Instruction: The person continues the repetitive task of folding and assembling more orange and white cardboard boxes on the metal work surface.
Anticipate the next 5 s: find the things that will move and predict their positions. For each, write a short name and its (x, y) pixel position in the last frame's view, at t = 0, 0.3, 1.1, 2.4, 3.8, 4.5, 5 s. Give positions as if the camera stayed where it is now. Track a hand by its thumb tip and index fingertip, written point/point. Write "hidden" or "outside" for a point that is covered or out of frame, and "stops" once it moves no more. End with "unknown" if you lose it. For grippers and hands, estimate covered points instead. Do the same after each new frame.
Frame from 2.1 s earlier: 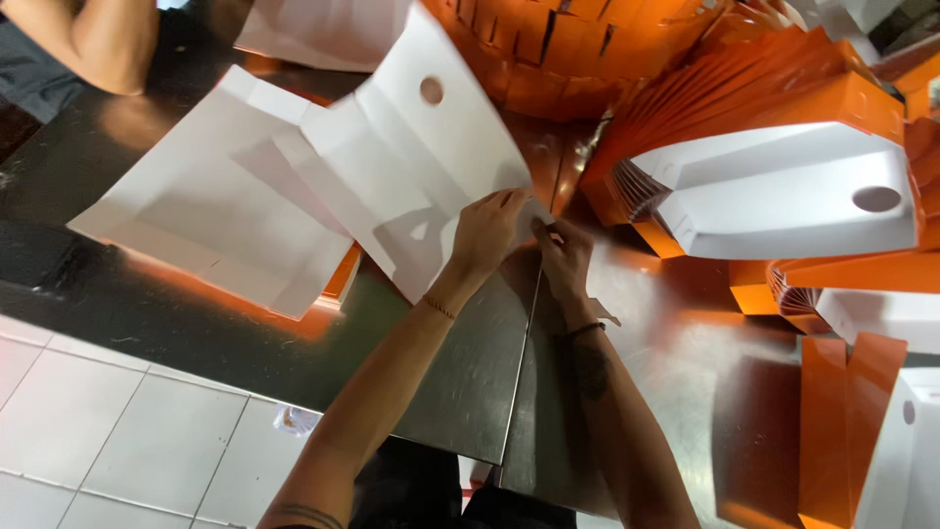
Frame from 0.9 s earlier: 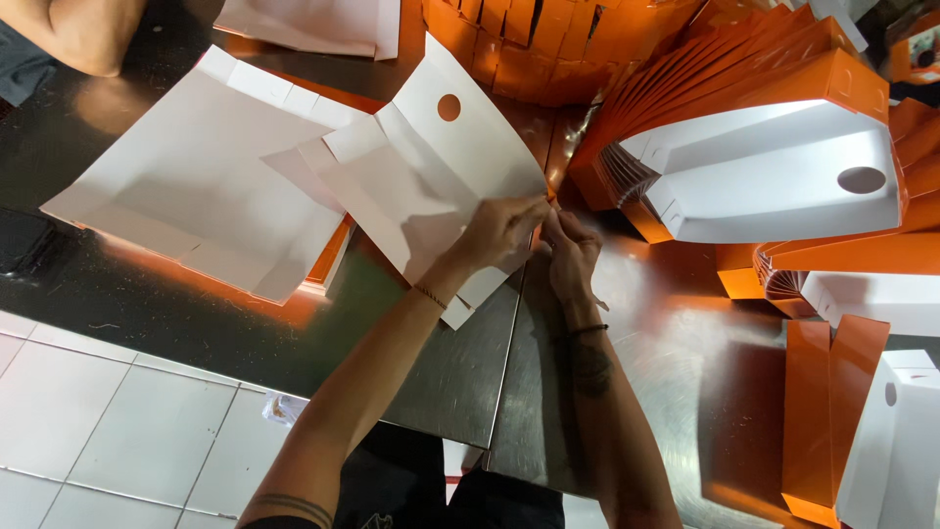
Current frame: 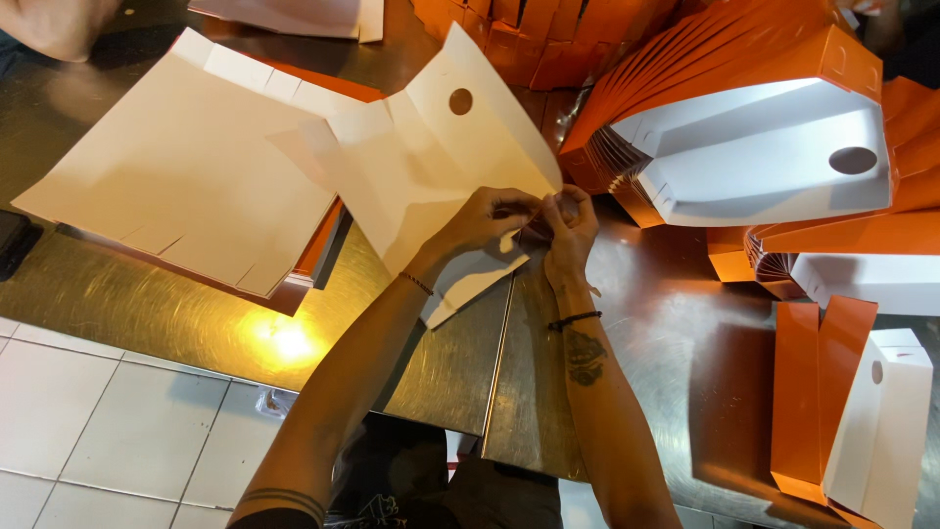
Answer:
orange and white cardboard box: (433, 169) (430, 149) (430, 128) (420, 150) (484, 116) (447, 125) (444, 141)
left hand: (537, 229)/(548, 212) (526, 217)/(528, 213) (505, 194)/(494, 212) (516, 200)/(532, 190) (509, 200)/(513, 195) (521, 205)/(511, 199) (510, 214)/(509, 179)
right hand: (551, 197)/(565, 189) (513, 211)/(529, 186) (523, 217)/(529, 208) (533, 210)/(531, 214) (530, 214)/(574, 186) (536, 200)/(539, 201) (526, 205)/(531, 207)

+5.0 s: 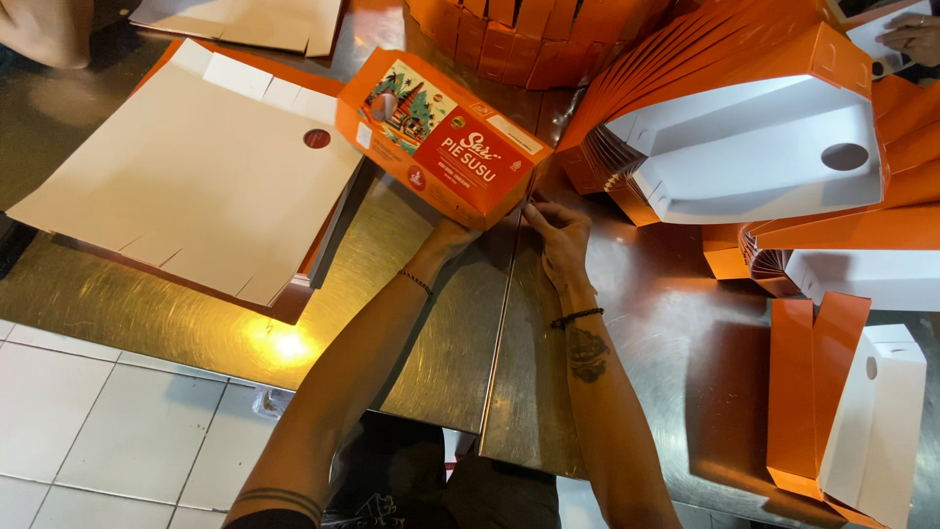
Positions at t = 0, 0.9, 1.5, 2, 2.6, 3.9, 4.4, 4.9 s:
orange and white cardboard box: (441, 140) (446, 124) (501, 85) (503, 124) (449, 149) (450, 157) (448, 162) (448, 166)
left hand: (506, 212)/(505, 177) (512, 186)/(501, 160) (470, 185)/(466, 177) (541, 210)/(537, 205) (510, 191)/(527, 187) (509, 201)/(535, 199) (521, 202)/(531, 199) (534, 214)/(532, 208)
right hand: (522, 204)/(528, 205) (514, 211)/(531, 211) (521, 213)/(583, 159) (509, 220)/(560, 163) (545, 197)/(544, 191) (528, 213)/(523, 209) (526, 210)/(530, 208) (521, 212)/(549, 177)

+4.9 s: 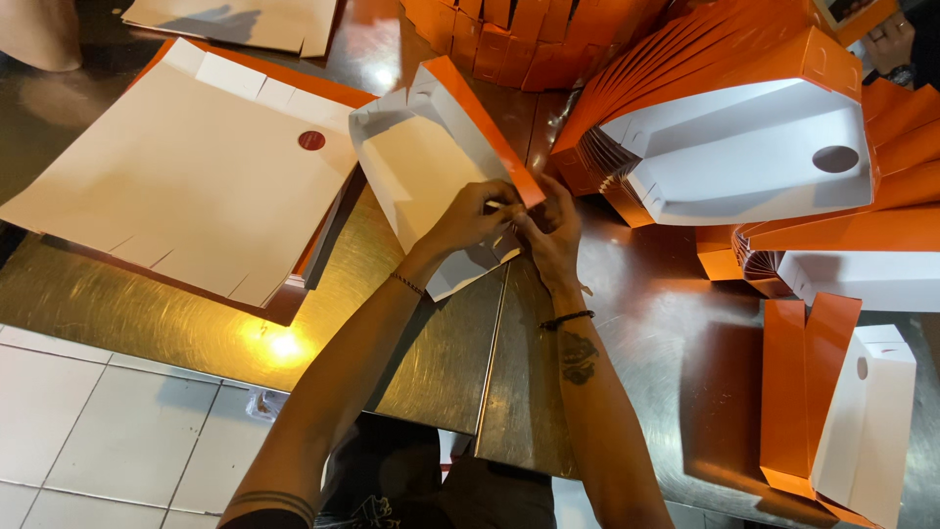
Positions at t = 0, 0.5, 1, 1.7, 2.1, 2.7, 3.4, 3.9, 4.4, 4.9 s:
orange and white cardboard box: (444, 169) (449, 154) (457, 160) (465, 156) (466, 160) (440, 148) (459, 152) (476, 138) (460, 146) (470, 150)
left hand: (529, 217)/(528, 211) (507, 226)/(519, 221) (533, 250)/(533, 206) (503, 224)/(508, 220) (508, 206)/(513, 209) (494, 218)/(497, 212) (523, 223)/(515, 229) (533, 209)/(521, 229) (530, 207)/(491, 233) (537, 242)/(525, 225)
right hand: (516, 215)/(545, 180) (497, 222)/(518, 205) (519, 214)/(528, 208) (509, 215)/(547, 197) (518, 206)/(525, 209) (494, 229)/(496, 228) (515, 223)/(526, 217) (527, 217)/(539, 219) (521, 215)/(530, 212) (526, 220)/(548, 180)

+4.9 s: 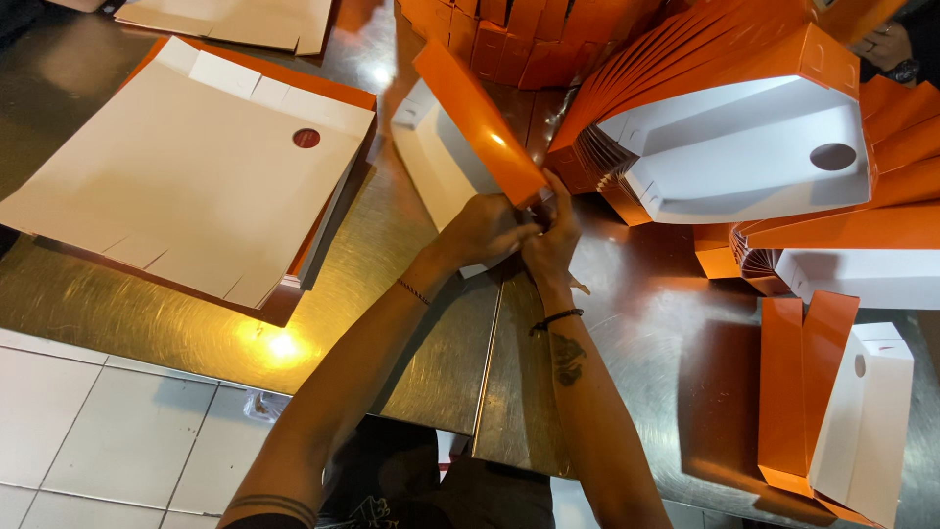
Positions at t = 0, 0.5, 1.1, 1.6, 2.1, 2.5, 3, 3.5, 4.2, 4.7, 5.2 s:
orange and white cardboard box: (467, 147) (552, 125) (554, 115) (447, 123) (469, 113) (481, 112) (457, 115) (462, 128) (527, 104) (471, 118) (596, 186)
left hand: (535, 240)/(523, 223) (524, 229)/(518, 227) (520, 201)/(506, 203) (492, 202)/(500, 182) (511, 199)/(510, 219) (514, 206)/(516, 215) (520, 222)/(528, 204) (527, 218)/(525, 202) (491, 179)/(392, 137) (499, 174)/(486, 179) (499, 235)/(543, 214)
right hand: (524, 217)/(546, 178) (570, 192)/(617, 184) (567, 188)/(620, 182) (510, 210)/(531, 201) (531, 199)/(536, 195) (515, 208)/(516, 206) (503, 216)/(514, 213) (507, 210)/(529, 202) (536, 206)/(555, 185) (511, 209)/(545, 210) (524, 226)/(551, 222)

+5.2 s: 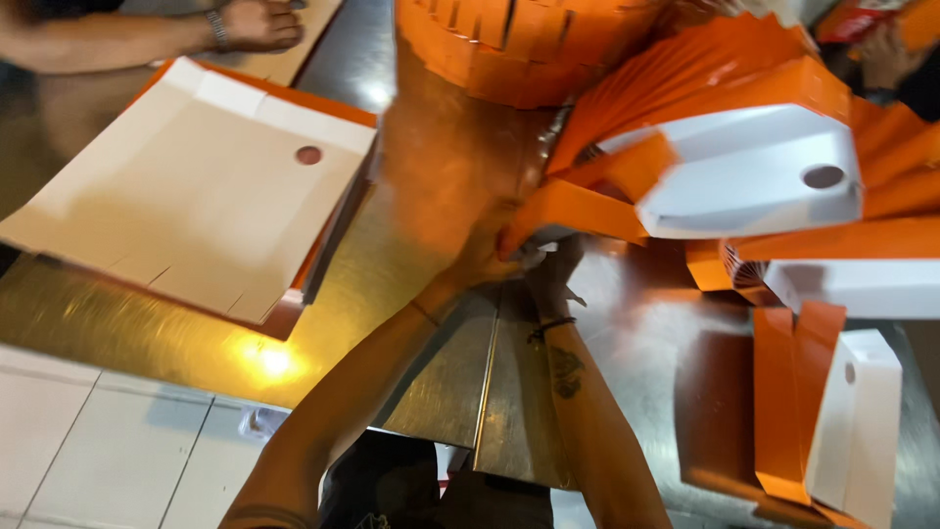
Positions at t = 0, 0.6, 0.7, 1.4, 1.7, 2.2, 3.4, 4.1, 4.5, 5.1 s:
orange and white cardboard box: (587, 198) (575, 245) (574, 243) (659, 281) outside outside (804, 437) (859, 419) stops
flat orange and white box blank: (198, 191) (198, 191) (198, 191) (198, 191) (198, 191) (198, 191) (198, 191) (193, 183) (184, 187) (235, 182)
small stack of nested orange and white boxes: (825, 411) (825, 411) (825, 411) (825, 411) (825, 411) (825, 411) (741, 376) (804, 384) stops
left hand: (495, 246)/(537, 226) (579, 321)/(583, 252) (595, 330)/(597, 260) (568, 292)/(593, 296) (574, 360)/(599, 325) (578, 347)/(596, 330) (599, 449)/(634, 392) (337, 251)/(302, 217) (290, 187)/(287, 211) (345, 243)/(333, 226)
right hand: (519, 238)/(545, 234) (599, 245)/(603, 252) (590, 277)/(567, 272) (612, 413)/(596, 399) (790, 516)/(784, 521) (814, 460)/(807, 446) (656, 458)/(670, 447) (640, 380)/(636, 371) (429, 281)/(438, 271) (352, 230)/(350, 250)

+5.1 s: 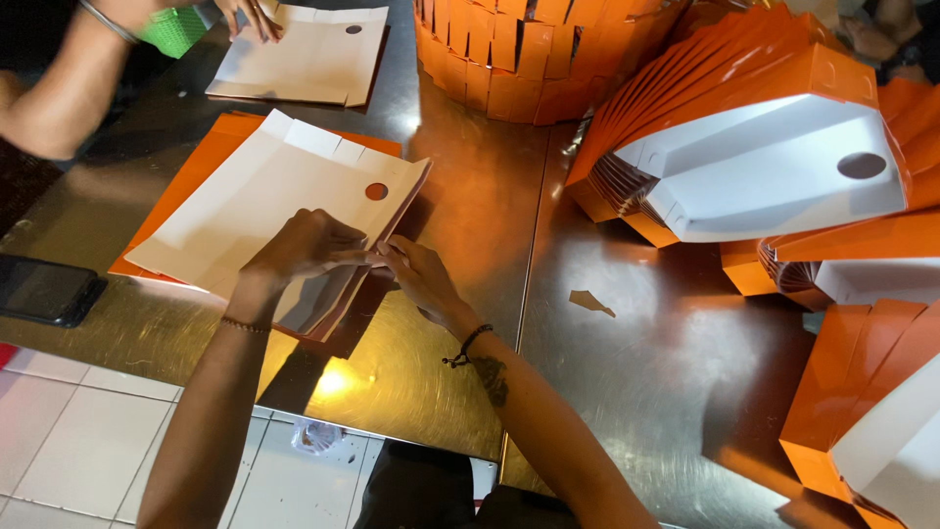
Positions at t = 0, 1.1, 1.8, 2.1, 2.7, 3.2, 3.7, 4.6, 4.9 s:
flat orange and white box blank: (279, 213) (302, 220) (336, 94) (449, 147) (452, 265) (460, 263) (453, 264) (463, 264) (471, 275)
left hand: (371, 263)/(362, 248) (343, 242)/(336, 251) (280, 71)/(291, 135) (522, 185)/(522, 149) (549, 236)/(543, 238) (549, 247)/(552, 245) (558, 255)/(572, 249) (571, 260)/(580, 255) (573, 273)/(575, 267)
right hand: (375, 251)/(376, 270) (366, 262)/(398, 238) (368, 280)/(406, 207) (441, 262)/(428, 249) (553, 277)/(554, 267) (577, 264)/(585, 270) (580, 264)/(581, 271) (580, 270)/(584, 271) (568, 279)/(583, 278)

